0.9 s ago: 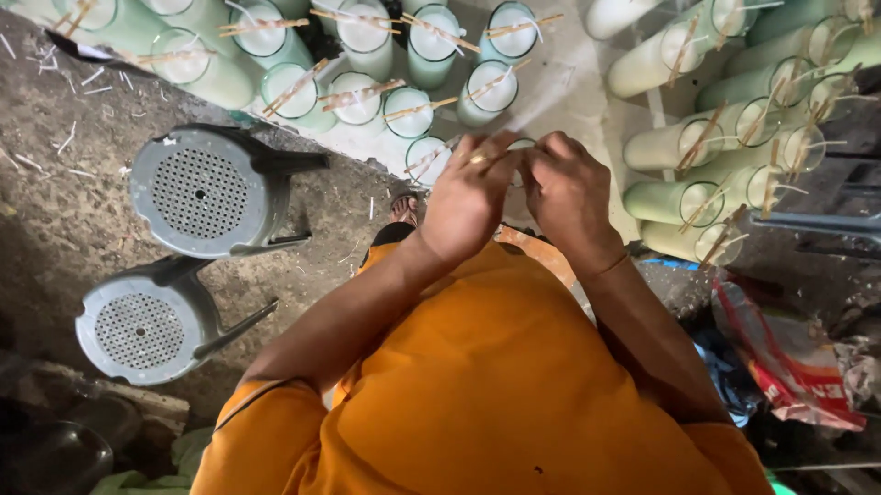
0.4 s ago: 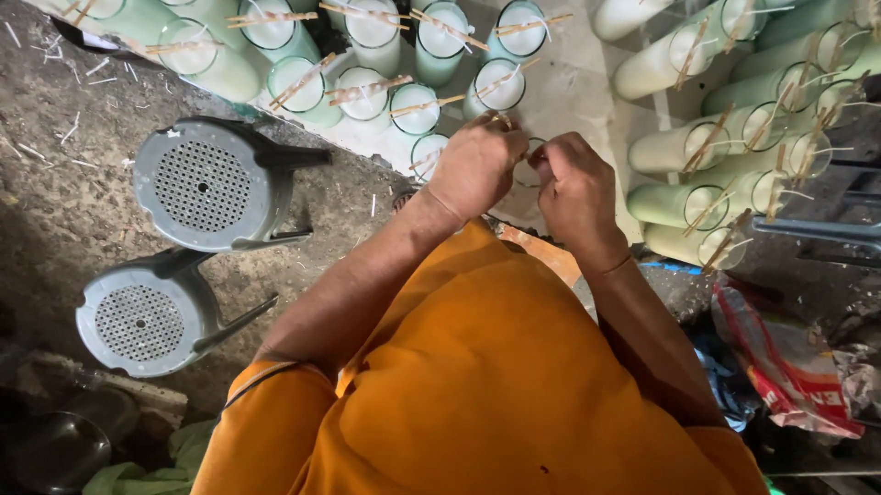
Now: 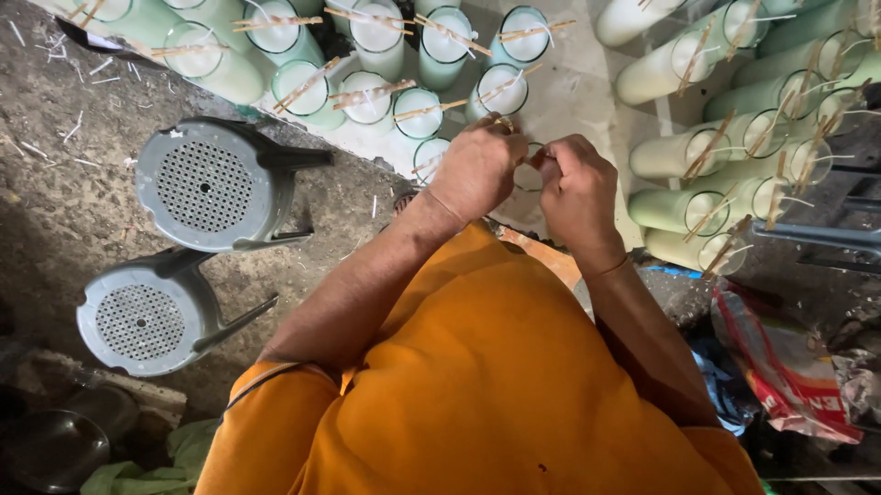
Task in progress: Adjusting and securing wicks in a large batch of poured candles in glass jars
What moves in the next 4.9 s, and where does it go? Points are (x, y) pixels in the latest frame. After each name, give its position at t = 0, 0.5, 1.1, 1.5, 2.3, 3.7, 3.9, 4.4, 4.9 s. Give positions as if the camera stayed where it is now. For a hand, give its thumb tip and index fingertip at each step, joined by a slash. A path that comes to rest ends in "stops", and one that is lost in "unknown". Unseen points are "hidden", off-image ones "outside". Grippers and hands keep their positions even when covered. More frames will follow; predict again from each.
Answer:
white candle in glass jar with wick sticks: (531, 166) (530, 167) (526, 162) (481, 159) (489, 153) stops
cream candle in glass jar with wick sticks: (688, 153) (688, 153) (688, 153) (688, 153) (688, 153) (606, 170) stops
left hand: (519, 159)/(516, 166) (516, 158)/(515, 164) (456, 150)/(460, 123) (445, 156)/(447, 134) (628, 211)/(649, 172) (603, 189)/(576, 177) (603, 172)/(574, 186) stops
right hand: (546, 155)/(542, 159) (541, 172)/(542, 173) (507, 185)/(535, 122) (478, 183)/(500, 115) (722, 252)/(762, 237) (627, 179)/(626, 169) (622, 172)/(625, 167) (630, 173)/(632, 175) (633, 168)/(642, 178)

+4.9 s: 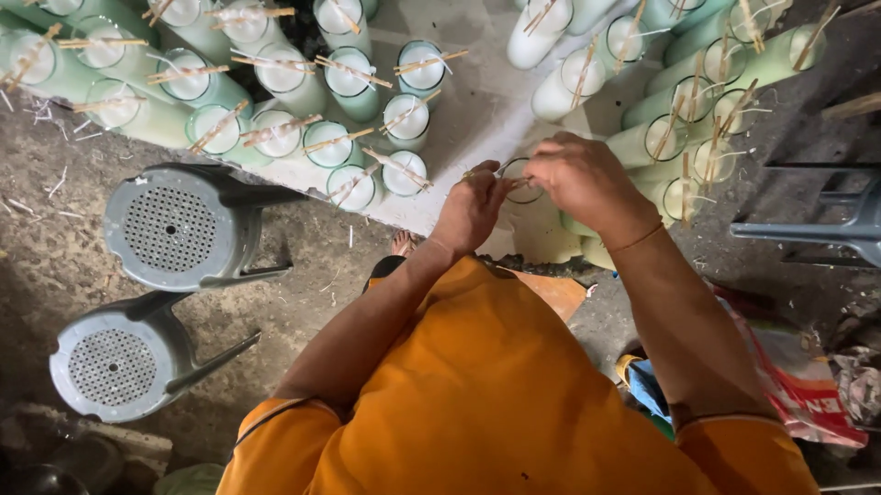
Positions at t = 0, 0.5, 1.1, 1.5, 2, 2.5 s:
cream candle in glass jar with wick sticks: (522, 180) (520, 181) (470, 113) stops
pale green candle in glass jar with wick sticks: (613, 214) (613, 214) (613, 214) (613, 214) (616, 220) (489, 191)
left hand: (510, 180)/(498, 199) (502, 199)/(490, 196) (470, 246)/(459, 238) (485, 245)/(477, 238) (605, 246)/(616, 194) (493, 216)/(483, 167)
right hand: (531, 176)/(540, 185) (522, 220)/(518, 174) (465, 139)/(458, 85) (567, 142)/(592, 94) (674, 242)/(702, 227) (585, 212)/(593, 193)

